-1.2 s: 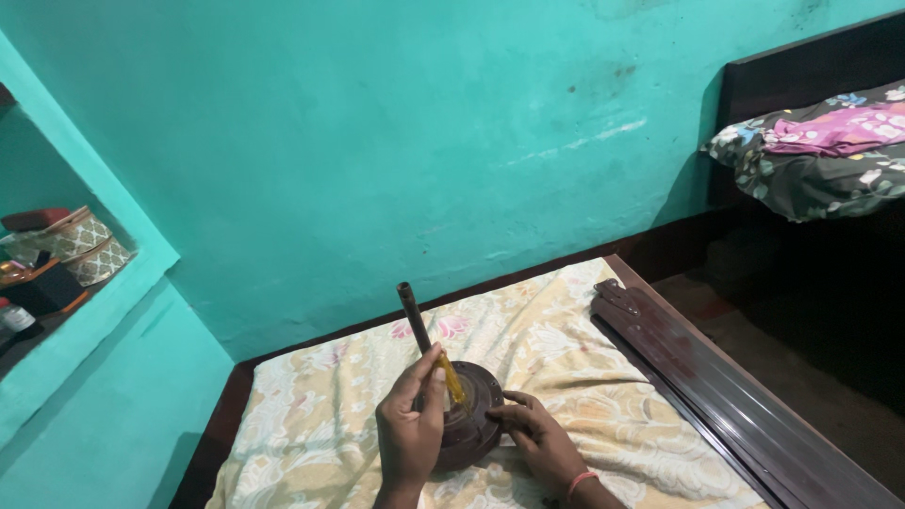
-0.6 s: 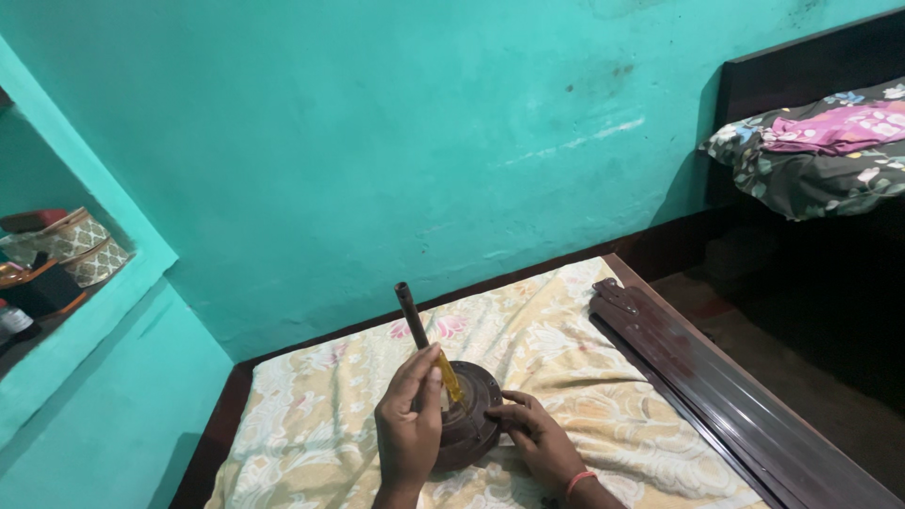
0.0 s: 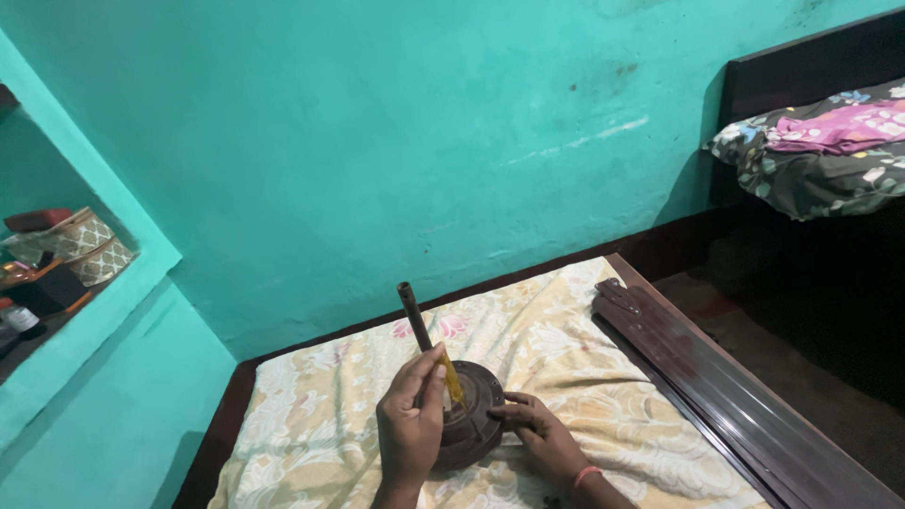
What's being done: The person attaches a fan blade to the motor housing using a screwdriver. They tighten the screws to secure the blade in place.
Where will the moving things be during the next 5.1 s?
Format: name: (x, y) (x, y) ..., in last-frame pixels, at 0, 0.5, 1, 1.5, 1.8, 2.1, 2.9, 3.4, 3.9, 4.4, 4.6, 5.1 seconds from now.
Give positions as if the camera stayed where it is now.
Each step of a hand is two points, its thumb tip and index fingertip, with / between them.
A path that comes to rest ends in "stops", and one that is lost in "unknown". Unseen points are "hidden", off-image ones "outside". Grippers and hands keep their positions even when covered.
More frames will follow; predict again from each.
right hand: (517, 435)/(493, 415) (545, 386)/(527, 375) (548, 413)/(543, 384) (495, 402)/(486, 384) (497, 410)/(487, 387) stops

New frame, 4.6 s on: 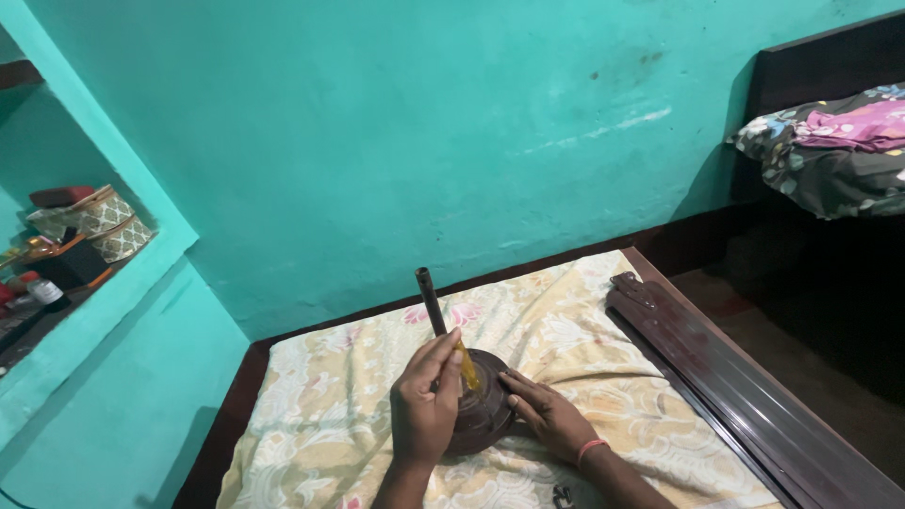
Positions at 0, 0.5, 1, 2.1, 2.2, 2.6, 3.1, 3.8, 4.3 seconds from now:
yellow-handled screwdriver: (470, 370) (468, 373) (466, 373) (471, 375) (471, 375) (470, 368) (518, 421) (425, 415) hidden
small dark screw: hidden hidden hidden (487, 421) (488, 419) (495, 414) (532, 440) (587, 482) hidden
left hand: (457, 357)/(457, 331) (459, 361)/(454, 334) (455, 362)/(449, 333) (458, 364)/(456, 339) (458, 363)/(456, 339) (456, 357)/(451, 330) (503, 402)/(498, 375) (398, 404)/(390, 380) (402, 401)/(401, 377)
right hand: (512, 403)/(503, 376) (512, 403)/(503, 376) (513, 402)/(504, 376) (494, 434)/(490, 419) (495, 432)/(492, 422) (499, 426)/(496, 415) (577, 484)/(569, 474) (577, 440)/(567, 423) (513, 376)/(505, 381)

